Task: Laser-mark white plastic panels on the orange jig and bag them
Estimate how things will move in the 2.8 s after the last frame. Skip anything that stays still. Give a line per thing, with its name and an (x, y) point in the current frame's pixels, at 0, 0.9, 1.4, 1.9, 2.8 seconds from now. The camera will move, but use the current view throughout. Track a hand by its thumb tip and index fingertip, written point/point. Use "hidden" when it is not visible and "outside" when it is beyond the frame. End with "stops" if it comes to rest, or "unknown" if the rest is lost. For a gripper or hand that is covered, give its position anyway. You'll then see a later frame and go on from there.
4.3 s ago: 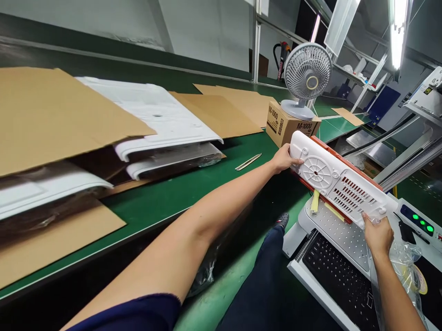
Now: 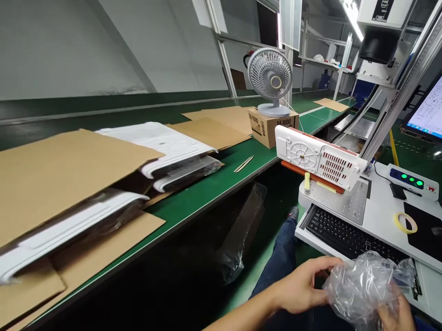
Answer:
clear plastic bag: (366, 288) (332, 260) (344, 269) (342, 275) (361, 218)
left hand: (341, 311)/(349, 270) (317, 268)/(325, 247) outside/(354, 298) (335, 280)/(333, 259) (279, 175)/(278, 172)

